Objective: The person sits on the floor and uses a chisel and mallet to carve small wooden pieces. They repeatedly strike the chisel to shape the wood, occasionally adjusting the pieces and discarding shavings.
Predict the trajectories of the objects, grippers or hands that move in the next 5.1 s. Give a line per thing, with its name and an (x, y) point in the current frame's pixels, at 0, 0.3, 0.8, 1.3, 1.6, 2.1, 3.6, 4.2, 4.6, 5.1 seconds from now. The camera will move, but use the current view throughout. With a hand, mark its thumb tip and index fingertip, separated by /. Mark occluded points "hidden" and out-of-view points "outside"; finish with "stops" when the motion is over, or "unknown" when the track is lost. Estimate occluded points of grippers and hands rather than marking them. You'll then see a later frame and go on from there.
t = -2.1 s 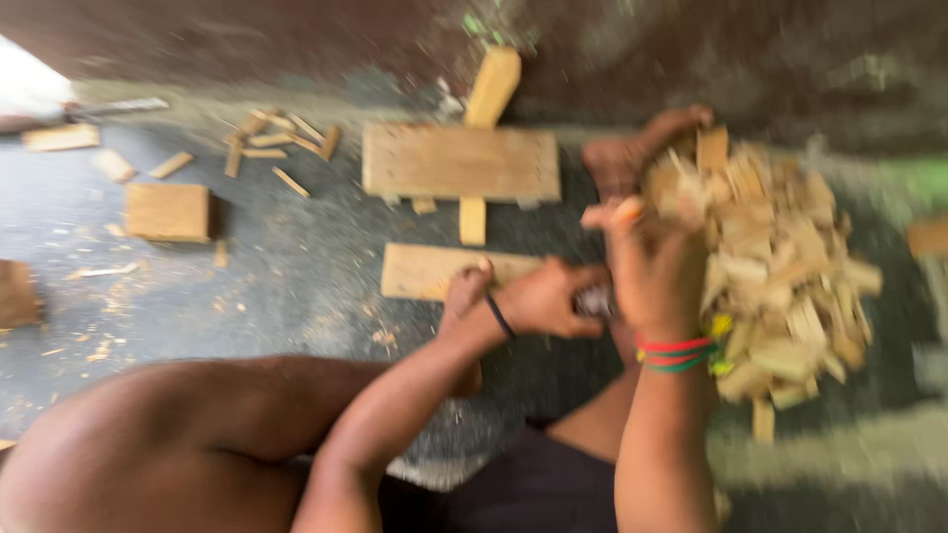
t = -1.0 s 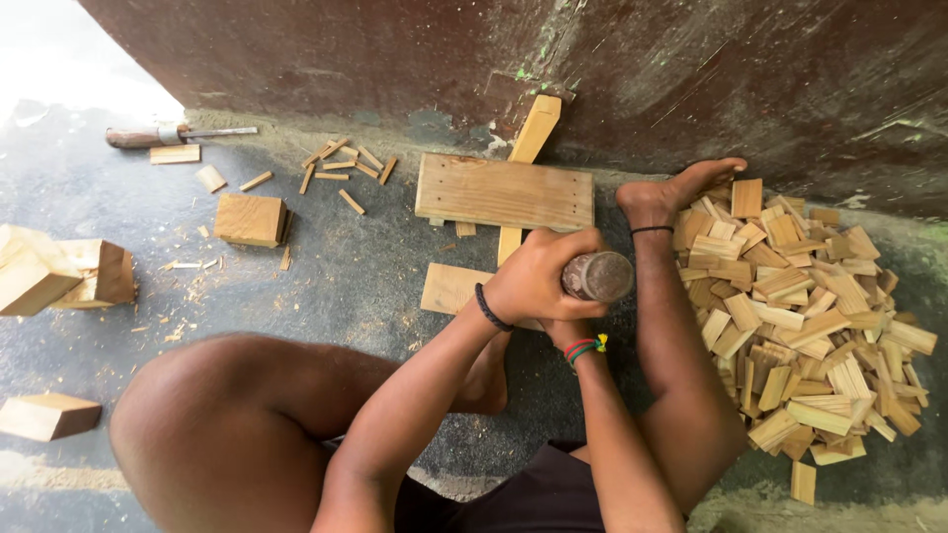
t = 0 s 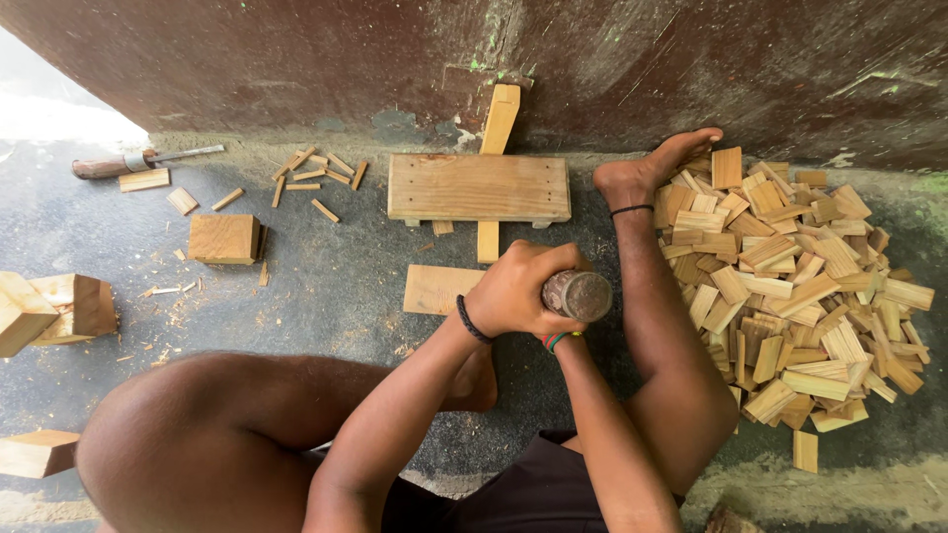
large chisel with round wooden handle: (575, 296) (586, 297) (575, 274) (581, 236) (588, 259) (580, 257) (587, 276) (578, 277) (587, 285) (586, 296)
left hand: (583, 322)/(579, 277) (593, 324)/(589, 278) (585, 297)/(576, 264) (593, 272)/(596, 241) (593, 288)/(590, 254) (595, 287)/(586, 249) (600, 310)/(586, 284) (586, 307)/(581, 276) (594, 312)/(584, 284) (613, 299)/(597, 284)
right hand: (527, 300)/(530, 281) (536, 296)/(538, 278) (554, 294)/(552, 277) (568, 291)/(567, 280) (625, 258)/(622, 241) (656, 226)/(673, 158) (724, 47)/(630, 73) (739, 42)/(625, 40) (752, 22)/(635, 50) (689, 80)/(607, 104)

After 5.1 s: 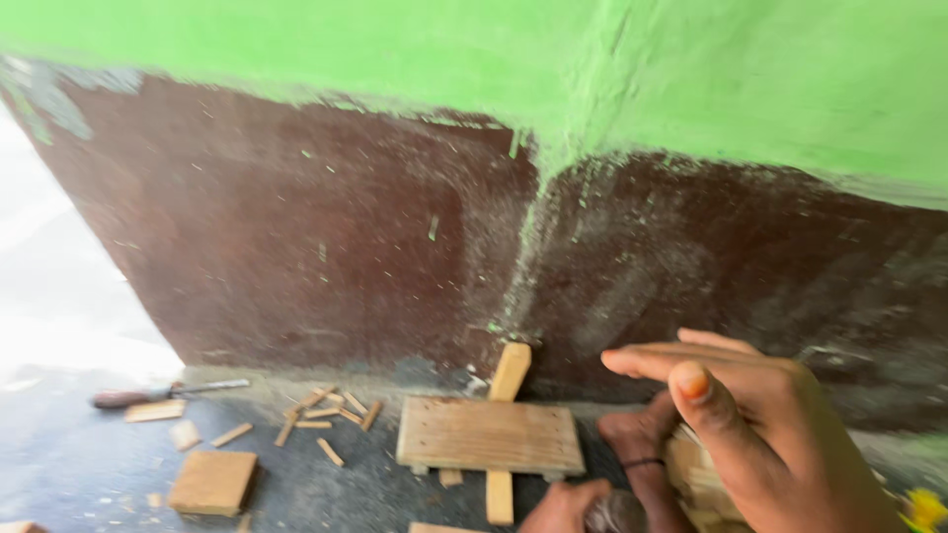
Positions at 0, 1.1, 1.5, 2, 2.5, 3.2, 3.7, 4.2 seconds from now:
large chisel with round wooden handle: (613, 515) (614, 504) (592, 483) (598, 479) (599, 483) (601, 489) (605, 492) (609, 494)
left hand: (640, 521)/(622, 504) (610, 522)/(609, 490) (609, 518)/(594, 488) (617, 513)/(602, 484) (603, 522)/(606, 466) (617, 521)/(606, 491) (605, 522)/(608, 470) (613, 527)/(608, 489)
right hand: (682, 370)/(627, 363) (669, 386)/(628, 375) (656, 375)/(614, 366) (710, 395)/(649, 358) (526, 426)/(577, 468) (640, 416)/(621, 400) (528, 403)/(528, 434) (625, 386)/(595, 388)

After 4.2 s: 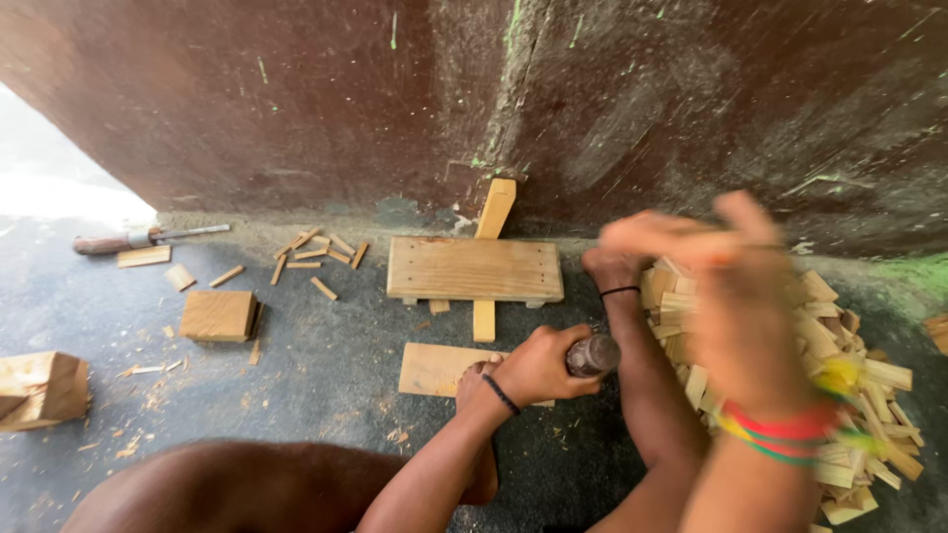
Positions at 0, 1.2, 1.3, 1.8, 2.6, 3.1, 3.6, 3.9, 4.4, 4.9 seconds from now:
large chisel with round wooden handle: (591, 357) (588, 382) (573, 379) (564, 364) (553, 355) (539, 336) (574, 338) (601, 368) (564, 293) (575, 326)
left hand: (594, 386)/(590, 352) (588, 405)/(588, 373) (590, 403)/(593, 377) (574, 395)/(572, 365) (573, 382)/(568, 359) (562, 346)/(555, 335) (588, 368)/(581, 340) (603, 400)/(609, 356) (580, 322)/(574, 293) (584, 355)/(577, 323)
right hand: (611, 248)/(576, 255) (684, 284)/(624, 274) (562, 280)/(555, 279) (615, 264)/(587, 261) (622, 278)/(582, 272) (575, 306)/(563, 303) (630, 346)/(603, 342) (651, 325)/(619, 321) (697, 284)/(673, 259) (638, 301)/(634, 230)

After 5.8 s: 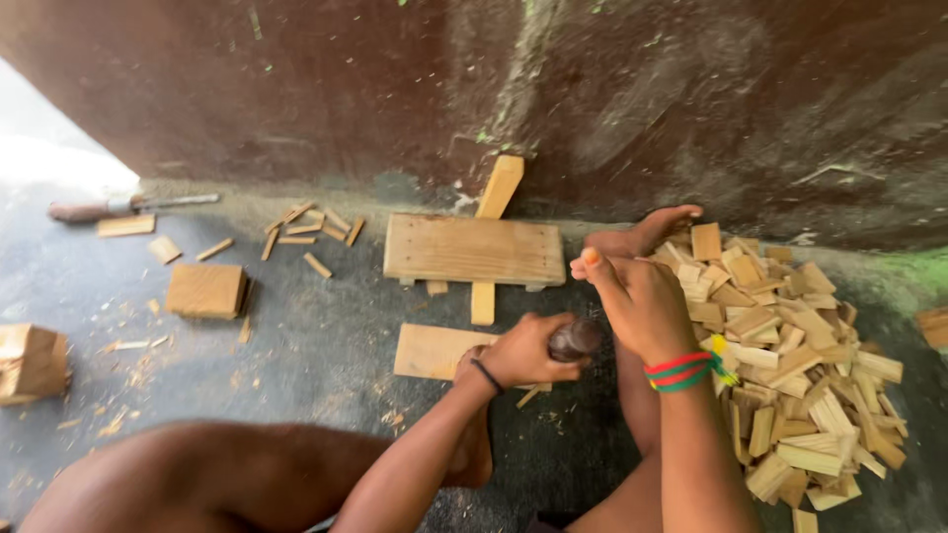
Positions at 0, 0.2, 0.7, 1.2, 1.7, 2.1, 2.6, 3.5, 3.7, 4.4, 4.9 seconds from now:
large chisel with round wooden handle: (573, 341) (560, 318) (576, 327) (595, 348) (551, 288) (546, 303) (533, 307) (504, 315) (501, 314) (527, 316) (377, 272)
short wooden peg: hidden hidden hidden hidden hidden hidden hidden (555, 355) (550, 357) (533, 364) (522, 368)
left hand: (580, 360)/(579, 324) (577, 354)/(572, 325) (583, 356)/(576, 322) (598, 381)/(609, 359) (572, 321)/(568, 289) (565, 333)/(560, 302) (572, 367)/(574, 334) (533, 330)/(511, 311) (526, 332)/(505, 312) (543, 342)/(531, 316) (409, 270)/(381, 260)
right hand: (586, 243)/(579, 256) (617, 254)/(602, 258) (623, 248)/(620, 238) (627, 245)/(625, 230) (602, 249)/(607, 218) (622, 243)/(650, 230) (505, 295)/(524, 303) (541, 382)/(544, 382) (555, 375)/(555, 374) (542, 400)/(552, 392) (521, 350)/(531, 355)

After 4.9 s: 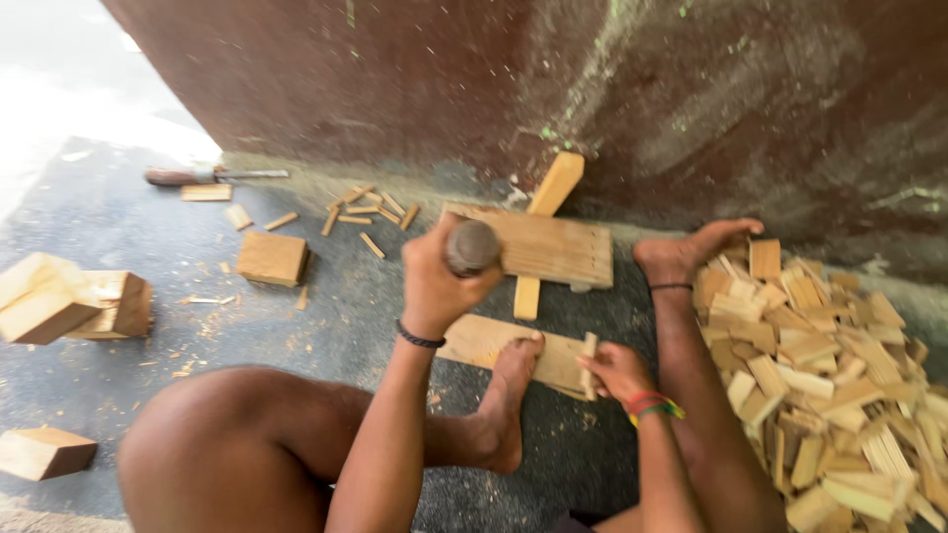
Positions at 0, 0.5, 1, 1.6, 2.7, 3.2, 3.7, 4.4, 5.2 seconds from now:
large chisel with round wooden handle: (471, 249) (399, 236) (454, 255) (512, 295) (569, 304) (581, 318) (612, 329) (634, 314) (591, 316)
short wooden peg: (590, 364) hidden hidden hidden hidden hidden (428, 201) stops
thin wooden stick: (564, 391) (564, 391) (552, 379) (540, 367) (542, 361) hidden hidden hidden hidden
left hand: (500, 251)/(476, 238) (442, 225)/(426, 227) (498, 252)/(478, 252) (558, 296)/(531, 296) (588, 317)/(569, 302) (604, 332)/(590, 311) (634, 344)/(619, 321) (647, 336)/(634, 307) (617, 340)/(602, 322)
right hand: (578, 357)/(587, 363) (587, 285)/(585, 282) (542, 366)/(541, 361) (538, 361)/(536, 356) (539, 365)/(531, 359) (558, 358)/(554, 349) (607, 355)/(604, 348) (804, 193)/(777, 199) (697, 308)/(675, 309)

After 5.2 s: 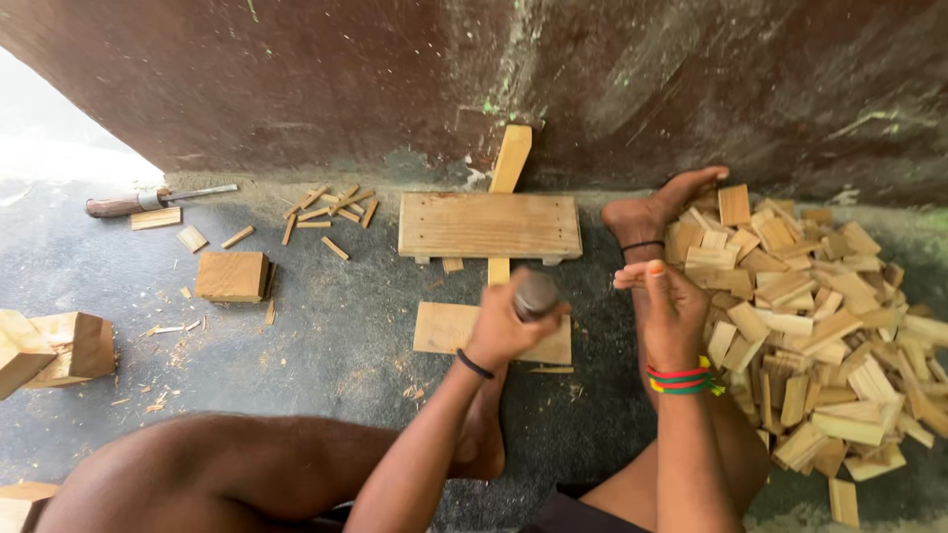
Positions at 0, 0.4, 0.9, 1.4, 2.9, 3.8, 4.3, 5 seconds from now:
large chisel with round wooden handle: (535, 296) (524, 308) (505, 329) (497, 316) (561, 319) (539, 291) (527, 295) (508, 301)
left hand: (565, 317)/(548, 301) (561, 320)/(540, 301) (542, 331)/(522, 310) (535, 327)/(514, 310) (581, 346)/(565, 319) (563, 330)/(553, 304) (573, 327)/(563, 308) (557, 319)/(536, 304)
right hand: (642, 270)/(621, 274) (519, 343)/(520, 337) (529, 329)/(514, 359) (525, 325)/(518, 325) (570, 337)/(571, 340) (584, 226)/(591, 190) (494, 226)/(521, 158) (553, 344)/(547, 322)

